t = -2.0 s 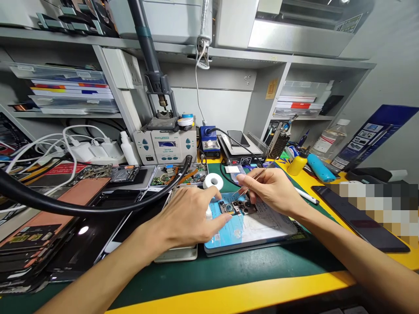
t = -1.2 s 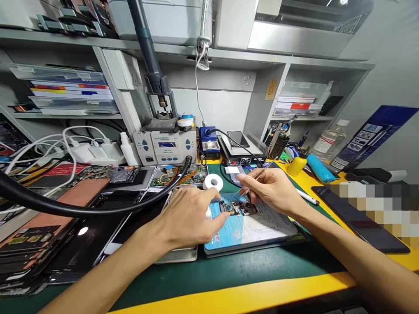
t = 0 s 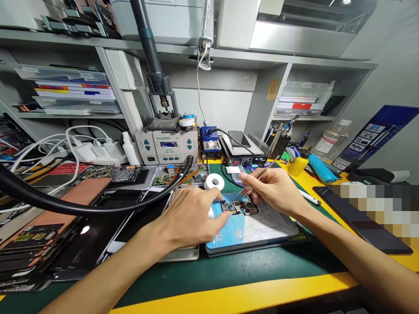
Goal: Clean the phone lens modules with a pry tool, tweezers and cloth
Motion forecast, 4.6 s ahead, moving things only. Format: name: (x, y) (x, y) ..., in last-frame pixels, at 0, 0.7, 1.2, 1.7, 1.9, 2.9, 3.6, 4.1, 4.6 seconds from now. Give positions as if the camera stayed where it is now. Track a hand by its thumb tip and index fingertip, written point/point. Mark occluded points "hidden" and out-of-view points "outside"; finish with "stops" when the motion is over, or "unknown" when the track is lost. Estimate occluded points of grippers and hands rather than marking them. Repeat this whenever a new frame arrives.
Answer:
metal tweezers: (251, 183) (252, 183) (251, 183) (252, 184) (251, 185) (259, 178) (269, 165) (286, 167) (285, 170)
white cloth with green stains: (211, 213) (210, 213) (211, 212) (211, 213) (210, 213) (186, 183) (192, 183) (195, 205) (196, 210)
left hand: (228, 212)/(221, 201) (229, 212)/(220, 201) (229, 213)/(221, 201) (228, 213)/(220, 202) (229, 211)/(221, 200) (197, 177)/(198, 164) (204, 175)/(208, 166) (203, 182)/(202, 182) (203, 187)/(201, 187)
right hand: (239, 175)/(248, 199) (239, 175)/(250, 200) (238, 175)/(248, 199) (238, 175)/(242, 194) (238, 175)/(244, 193) (238, 176)/(249, 192) (247, 170)/(244, 170) (253, 163)/(250, 175) (252, 168)/(250, 177)

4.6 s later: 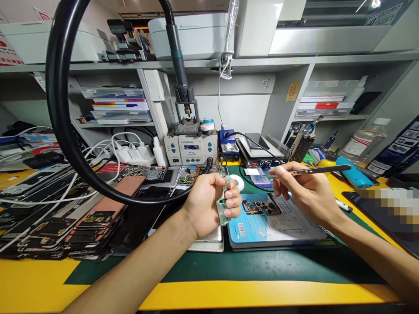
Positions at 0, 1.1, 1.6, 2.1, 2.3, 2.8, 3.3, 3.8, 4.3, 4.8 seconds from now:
metal tweezers: (310, 171) (322, 216) (319, 220) (318, 223) (316, 225) (316, 226) (321, 207) (316, 199) (323, 182) (321, 177)
white cloth with green stains: (223, 205) (229, 200) (229, 200) (230, 200) (231, 201) (231, 201) (235, 200) (244, 207) (230, 188) outside
left hand: (229, 185)/(227, 185) (229, 180)/(231, 183) (229, 180)/(232, 183) (229, 181)/(234, 187) (229, 181)/(236, 187) (230, 181)/(234, 185) (253, 193)/(252, 187) (249, 200)/(258, 197) (242, 184)/(243, 186) outside
right hand: (274, 169)/(272, 178) (282, 201)/(277, 193) (280, 203)/(274, 196) (281, 202)/(276, 196) (280, 202)/(275, 198) (280, 203)/(272, 197) (277, 193)/(275, 197) (275, 193)/(273, 201) (284, 176)/(282, 178) (283, 163)/(283, 176)

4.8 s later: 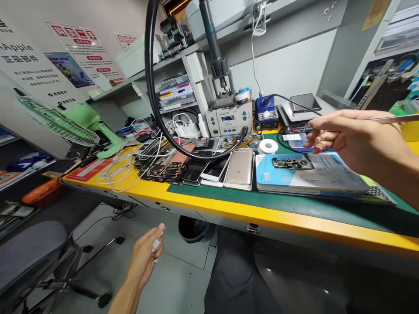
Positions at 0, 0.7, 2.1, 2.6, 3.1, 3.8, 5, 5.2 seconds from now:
metal tweezers: (363, 122) (362, 122) (357, 116) (343, 126) (355, 121) (358, 112) (350, 115) (349, 118)
white cloth with green stains: (156, 246) hidden (247, 173) (281, 137) (298, 137) (318, 144) (300, 138) (297, 138)
left hand: (167, 223)/(164, 232) (180, 213)/(179, 215) (254, 169)/(257, 159) (285, 130)/(293, 127) (300, 130)/(302, 128) (294, 129)/(300, 132) (300, 128)/(283, 131) (294, 131)/(283, 132)
right hand: (316, 115)/(313, 127) (312, 128)/(315, 126) (310, 118)/(316, 120) (305, 128)/(298, 123) (315, 126)/(314, 122) (322, 125)/(315, 113) (319, 129)/(307, 119) (316, 137)/(305, 121)

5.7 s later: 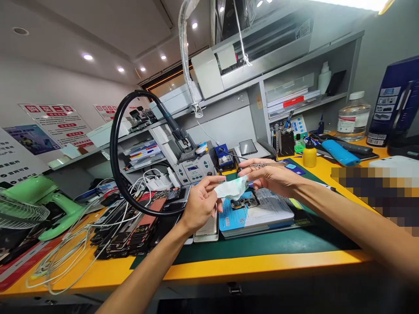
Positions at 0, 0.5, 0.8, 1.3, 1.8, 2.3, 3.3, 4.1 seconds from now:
metal tweezers: (257, 166) (258, 166) (266, 160) (263, 166) (250, 180) (247, 186) stops
white cloth with green stains: (231, 188) (234, 187) (224, 190) (226, 190) (228, 196) stops
left hand: (225, 189)/(225, 182) (225, 189)/(225, 186) (220, 186)/(220, 186) (221, 189)/(226, 187) (225, 192)/(228, 191) stops
right hand: (246, 179)/(240, 167) (243, 176)/(241, 167) (245, 161)/(244, 160) (240, 171)/(239, 173) (233, 192)/(238, 191) (229, 196)/(236, 198) (227, 199)/(233, 200) (227, 200)/(236, 202)

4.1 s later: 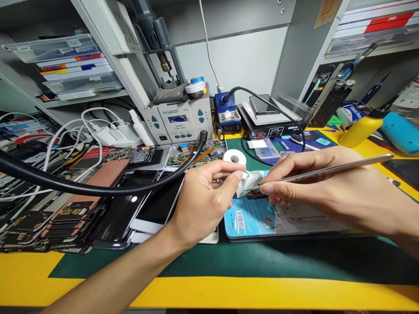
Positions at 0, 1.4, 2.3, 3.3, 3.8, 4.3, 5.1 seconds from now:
left hand: (244, 172)/(248, 173) (240, 170)/(242, 169) (239, 171)/(241, 170) (242, 177)/(241, 165) stops
right hand: (261, 192)/(266, 193) (263, 193)/(267, 188) (264, 193)/(263, 193) (275, 180)/(272, 180) (265, 189)/(269, 181) (271, 187)/(271, 183) (270, 189)/(272, 186)

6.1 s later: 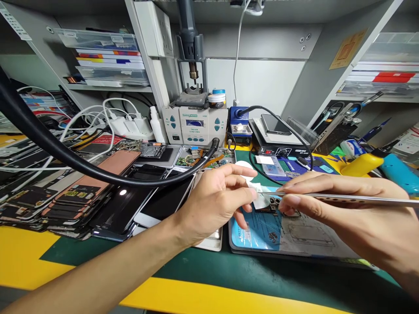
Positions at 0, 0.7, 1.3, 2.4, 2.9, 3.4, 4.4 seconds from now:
metal tweezers: (339, 198) (339, 199) (342, 187) (322, 178) (319, 178) (323, 177) (315, 171)
white cloth with green stains: (259, 196) (259, 196) (239, 176) (245, 179) stops
left hand: (264, 193)/(259, 177) (269, 192)/(257, 178) (233, 173)/(241, 170) (244, 200)/(254, 207) stops
right hand: (284, 206)/(282, 201) (281, 201)/(285, 198) (282, 193)/(289, 197) (282, 172)/(301, 199) (281, 169)/(301, 200) (284, 163)/(299, 192) (288, 174)/(303, 186)

